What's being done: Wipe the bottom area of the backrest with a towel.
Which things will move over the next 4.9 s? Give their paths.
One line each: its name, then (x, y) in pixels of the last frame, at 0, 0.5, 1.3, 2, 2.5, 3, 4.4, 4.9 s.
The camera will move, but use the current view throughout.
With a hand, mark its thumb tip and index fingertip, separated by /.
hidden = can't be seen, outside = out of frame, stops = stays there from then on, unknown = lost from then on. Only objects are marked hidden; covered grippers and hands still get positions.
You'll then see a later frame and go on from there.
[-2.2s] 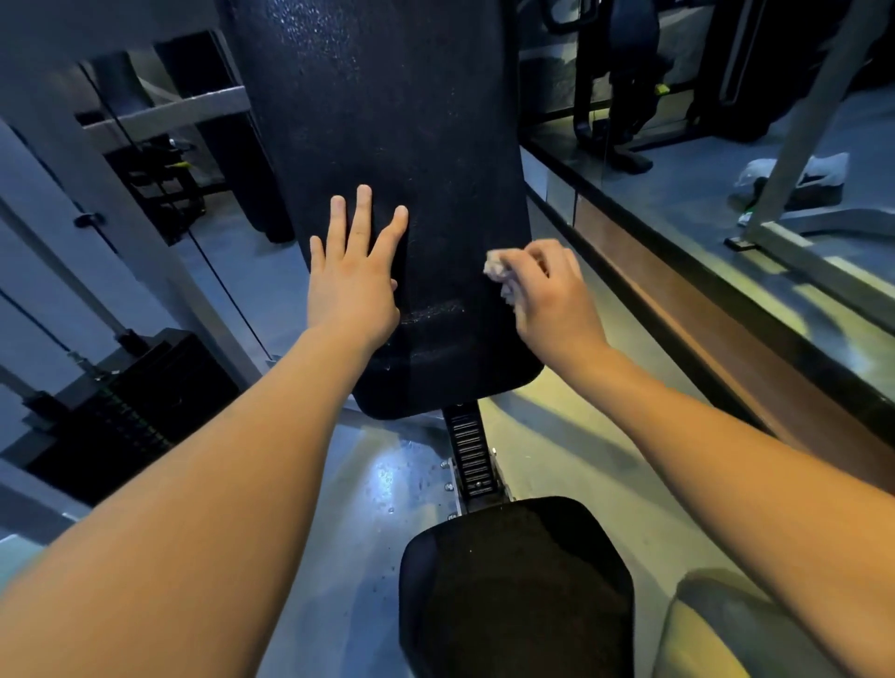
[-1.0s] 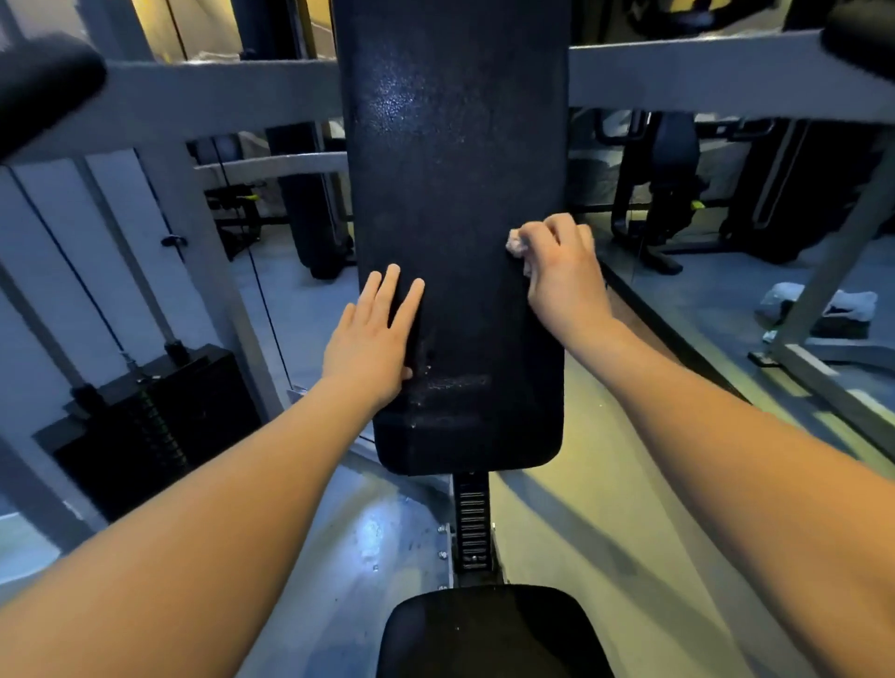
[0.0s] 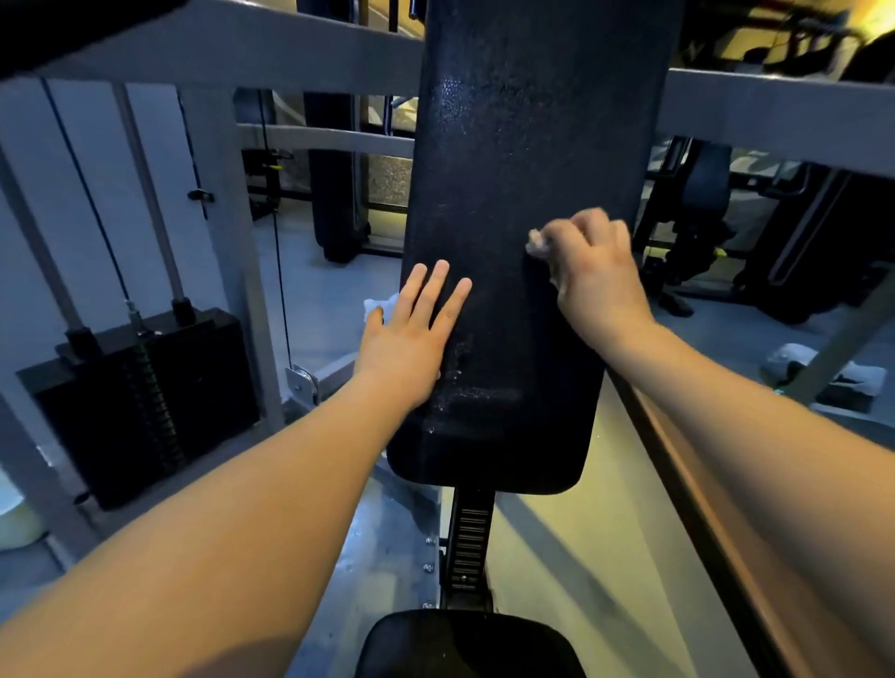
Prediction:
small crumpled grey-white towel: (540, 246) (531, 238) (476, 343) (487, 439) (543, 375) (565, 316) (468, 407) (494, 399)
left hand: (426, 363)/(457, 273) (428, 361)/(428, 280) (424, 363)/(422, 284) (408, 383)/(427, 303) (410, 382)/(427, 303) (411, 382)/(425, 304) (418, 384)/(427, 305) (418, 385)/(427, 305)
right hand: (562, 259)/(550, 244) (557, 264)/(542, 240) (499, 355)/(482, 334) (501, 455)/(490, 431) (551, 383)/(553, 346) (579, 334)/(568, 309) (498, 435)/(472, 417) (518, 433)/(495, 410)

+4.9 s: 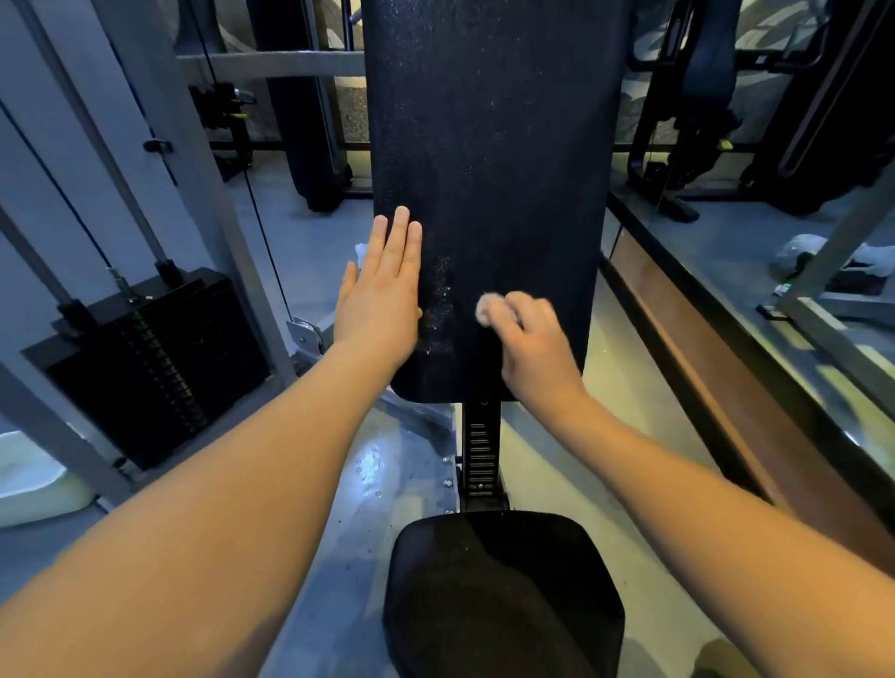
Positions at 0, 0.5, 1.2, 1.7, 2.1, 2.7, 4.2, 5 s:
small crumpled grey-white towel: (487, 310) (521, 319) (433, 318) (439, 299) (452, 312) (428, 212) (387, 222) (371, 291)
left hand: (408, 306)/(405, 218) (411, 306)/(407, 217) (404, 391)/(393, 362) (378, 381)/(381, 378) (380, 382)/(382, 378) (373, 378)/(378, 374) (380, 382)/(380, 387) (310, 417)/(328, 415)
right hand: (514, 341)/(488, 321) (544, 346)/(523, 325) (471, 336)/(443, 327) (477, 319)/(448, 305) (465, 317)/(453, 309) (458, 222)/(440, 216) (413, 229)/(399, 222) (393, 297)/(384, 300)

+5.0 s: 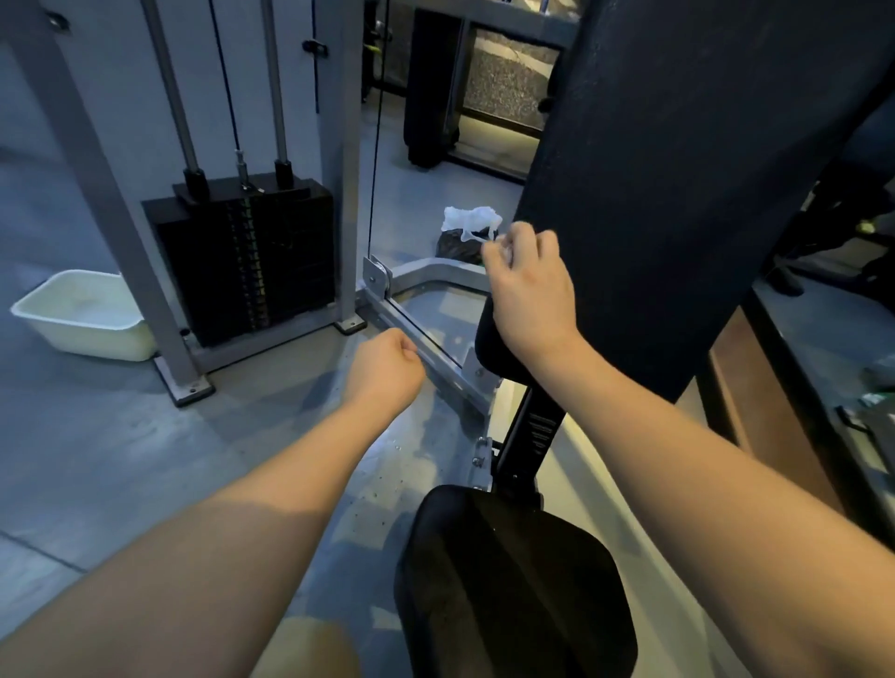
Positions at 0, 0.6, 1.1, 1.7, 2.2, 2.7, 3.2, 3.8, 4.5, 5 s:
small crumpled grey-white towel: (501, 249) (529, 302) (526, 305) (522, 308) (563, 283) (625, 269) (542, 385) (540, 380) (525, 352) (478, 231)
left hand: (396, 351)/(412, 356) (434, 343)/(451, 326) (463, 346)/(487, 292) (470, 350)/(492, 296) (482, 351)/(492, 293) (492, 356)/(494, 294) (538, 373)/(517, 346) (538, 343)/(531, 360) (515, 332)/(513, 345) (478, 197)/(487, 198)
right hand: (521, 263)/(509, 263) (563, 309)/(541, 293) (518, 413)/(505, 388) (549, 322)/(529, 309) (593, 295)/(574, 281) (637, 272)/(628, 250) (558, 343)/(550, 346) (590, 307)/(570, 330) (553, 350)/(553, 330) (584, 232)/(601, 209)

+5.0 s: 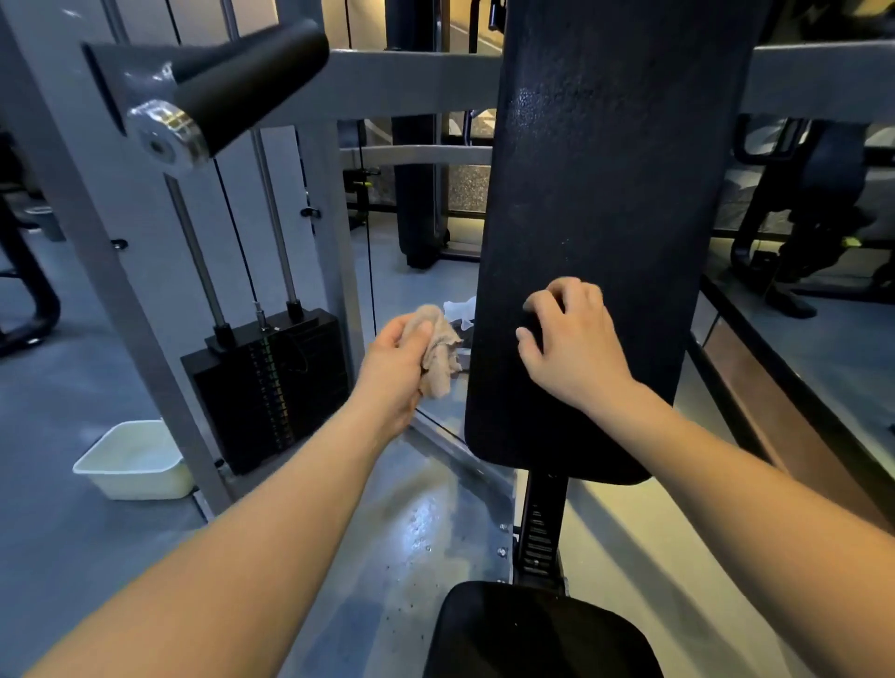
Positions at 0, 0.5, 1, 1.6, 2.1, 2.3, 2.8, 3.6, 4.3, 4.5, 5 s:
small crumpled grey-white towel: (435, 350) (478, 259) (471, 268) (476, 235) (473, 252) (470, 315) (479, 273) (468, 311) (461, 402) (469, 333) (470, 383)
left hand: (429, 325)/(438, 323) (481, 259)/(482, 244) (475, 264)/(488, 286) (476, 236)/(491, 220) (480, 250)/(486, 235) (475, 311)/(482, 294) (483, 261)/(498, 263) (466, 314)/(485, 321) (456, 391)/(452, 422) (472, 327)/(481, 323) (469, 387)/(474, 360)
right hand: (521, 333)/(531, 312) (531, 321)/(535, 288) stops

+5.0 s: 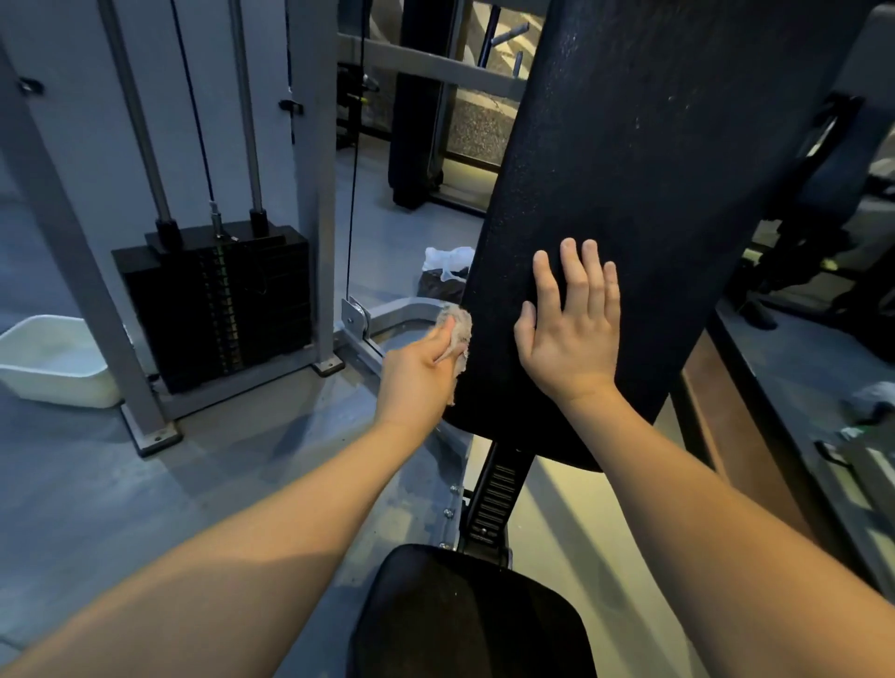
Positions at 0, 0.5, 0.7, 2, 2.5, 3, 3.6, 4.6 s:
small crumpled grey-white towel: (454, 340) (436, 412) (436, 363) (433, 396) (446, 426) (419, 342) (501, 370) (575, 387)
left hand: (452, 344)/(463, 314) (432, 411)/(451, 415) (430, 368)/(446, 386) (427, 380)/(439, 375) (426, 410)/(441, 397) (420, 336)/(442, 327) (463, 398)/(512, 371) (540, 411)/(586, 390)
right hand: (532, 299)/(554, 248) (530, 341)/(554, 291) (531, 341)/(553, 293) (531, 345)/(552, 296) (546, 412)/(560, 364) (553, 445)/(568, 400) (549, 448)/(567, 401) (587, 474)/(579, 436)

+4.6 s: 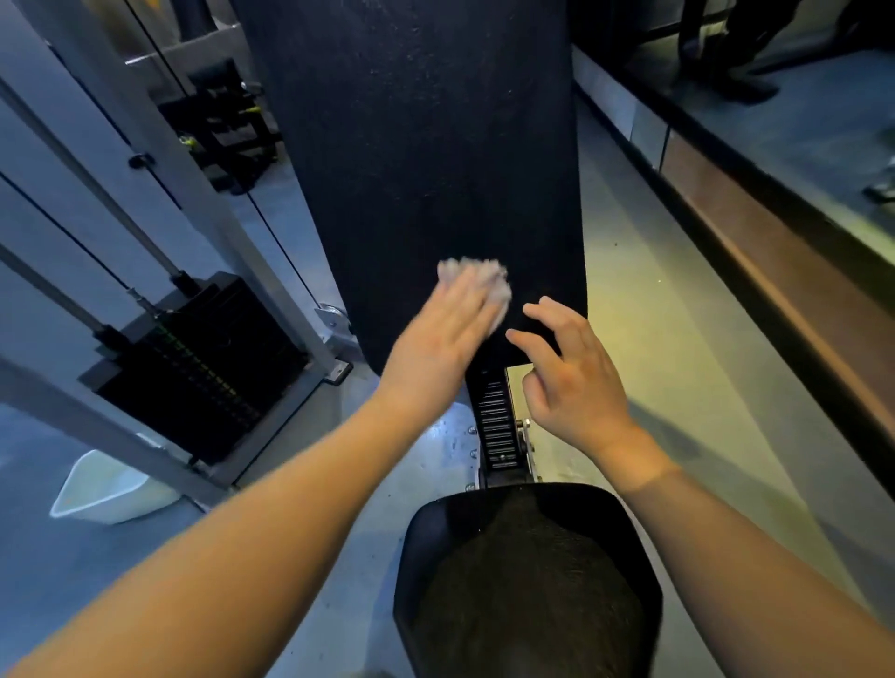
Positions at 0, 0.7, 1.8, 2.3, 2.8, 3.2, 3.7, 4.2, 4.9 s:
small crumpled grey-white towel: (478, 287) (489, 318) (497, 361) (486, 412) (470, 352) (469, 343) outside hidden hidden
left hand: (456, 329)/(492, 283) (468, 382)/(510, 345) (469, 378)/(501, 336) (455, 423)/(476, 386) (442, 351)/(453, 319) (442, 332)/(454, 321) outside unknown
right hand: (541, 364)/(517, 332) (584, 350)/(570, 354) (583, 333)/(588, 316) (559, 310)/(578, 274) (562, 309)/(561, 296) (559, 293)/(565, 268) outside unknown

